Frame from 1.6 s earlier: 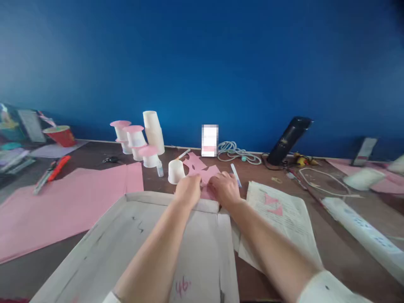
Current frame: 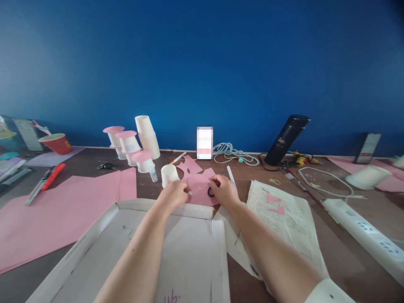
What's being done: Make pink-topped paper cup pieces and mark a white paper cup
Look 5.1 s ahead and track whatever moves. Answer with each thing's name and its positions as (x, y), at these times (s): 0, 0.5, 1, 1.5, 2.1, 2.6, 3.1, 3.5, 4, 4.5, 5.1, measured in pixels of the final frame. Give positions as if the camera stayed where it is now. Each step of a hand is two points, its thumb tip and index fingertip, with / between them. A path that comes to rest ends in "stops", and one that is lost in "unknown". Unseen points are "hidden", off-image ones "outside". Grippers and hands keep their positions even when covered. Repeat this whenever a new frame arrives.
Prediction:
pink paper circle: (199, 187) (199, 187) (199, 184) (198, 178) (203, 169) (208, 172) (205, 168) stops
left hand: (189, 195)/(190, 195) (189, 183)/(187, 184) (193, 185)/(187, 182) (192, 184)/(189, 183) (198, 174)/(190, 168) (203, 175)/(198, 176) (201, 174)/(197, 175) (204, 175)/(200, 174) (207, 176)/(202, 174) (206, 177)/(203, 173) (208, 178)/(206, 174)
right hand: (212, 182)/(210, 181) (209, 180)/(208, 173) (208, 182)/(207, 174) (209, 184)/(207, 176) (219, 171)/(217, 172) (214, 173)/(217, 180) (209, 181)/(208, 178) (208, 180)/(209, 180) (210, 179)/(211, 178) stops

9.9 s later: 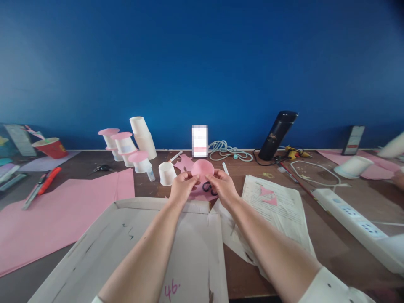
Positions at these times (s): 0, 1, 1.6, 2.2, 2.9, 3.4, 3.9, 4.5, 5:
left hand: (201, 174)/(198, 176) (203, 176)/(198, 175) (202, 175)/(197, 173) (202, 174)/(199, 175) (202, 175)/(199, 174) (202, 175)/(198, 174) (202, 174)/(200, 174) (207, 177)/(204, 181) (206, 178)/(204, 182)
right hand: (206, 174)/(208, 173) (205, 173)/(206, 174) (200, 177)/(203, 175) (199, 178)/(201, 175) (199, 177)/(202, 177) (199, 178)/(200, 175) (199, 178)/(201, 174) (206, 172)/(207, 174) (207, 171)/(210, 173)

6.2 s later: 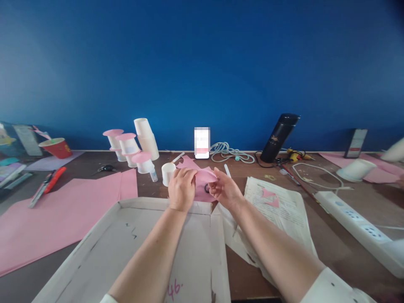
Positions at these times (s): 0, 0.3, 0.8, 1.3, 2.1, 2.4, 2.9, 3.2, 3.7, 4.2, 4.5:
pink paper circle: (207, 174) (204, 176) (205, 180) (204, 178) (192, 175) (191, 178) (194, 179) (194, 184) (198, 186) (198, 186) hidden
left hand: (192, 175)/(199, 171) (189, 171)/(189, 161) (202, 174)/(199, 179) (196, 169)/(198, 176) (189, 173)/(183, 170) (186, 175)/(188, 172) (192, 179)/(187, 173) (185, 178)/(186, 177) (190, 197)/(188, 193) (201, 175)/(198, 173) (201, 180)/(203, 173)
right hand: (214, 168)/(212, 174) (211, 175)/(208, 168) (211, 178)/(208, 168) (210, 177)/(207, 169) (204, 182)/(204, 174) (206, 181)/(206, 173) (207, 180)/(208, 172) (209, 178)/(210, 172) (209, 179)/(209, 173) (205, 180)/(202, 175) (204, 177)/(203, 176)

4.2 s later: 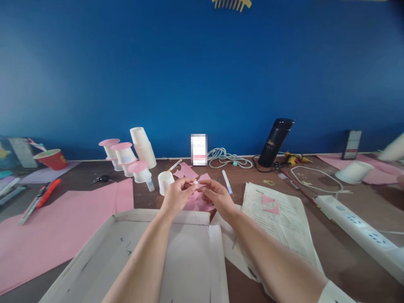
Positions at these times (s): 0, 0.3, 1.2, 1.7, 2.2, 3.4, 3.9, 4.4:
left hand: (198, 184)/(195, 182) (198, 188)/(201, 181) (201, 188)/(204, 182) (198, 188)/(199, 187) (198, 189)/(197, 189) (203, 192)/(206, 187) (203, 186)/(202, 185) (161, 169)/(154, 171)
right hand: (202, 188)/(199, 183) (200, 186)/(200, 184) (206, 182)/(202, 187) (202, 189)/(197, 187) (201, 189)/(197, 190) (203, 188)/(200, 189) (205, 182)/(200, 189) (208, 179)/(200, 185)

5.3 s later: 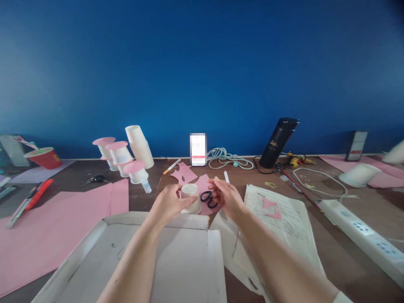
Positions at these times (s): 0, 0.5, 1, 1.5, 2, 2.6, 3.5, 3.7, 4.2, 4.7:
left hand: (194, 196)/(183, 198) (197, 195)/(188, 185) (200, 199)/(191, 195) (197, 200)/(188, 197) (197, 200)/(187, 196) (198, 196)/(187, 190) (198, 197)/(188, 191) (198, 196)/(189, 191) (192, 198)/(183, 191) (199, 194)/(189, 186)
right hand: (215, 178)/(208, 181) (210, 181)/(207, 182) (208, 187)/(208, 188) (205, 188)/(206, 190) (207, 189)/(203, 193) (200, 191)/(199, 184) (202, 192)/(199, 191) (198, 195)/(195, 192) (216, 180)/(216, 176) (215, 181)/(214, 177)

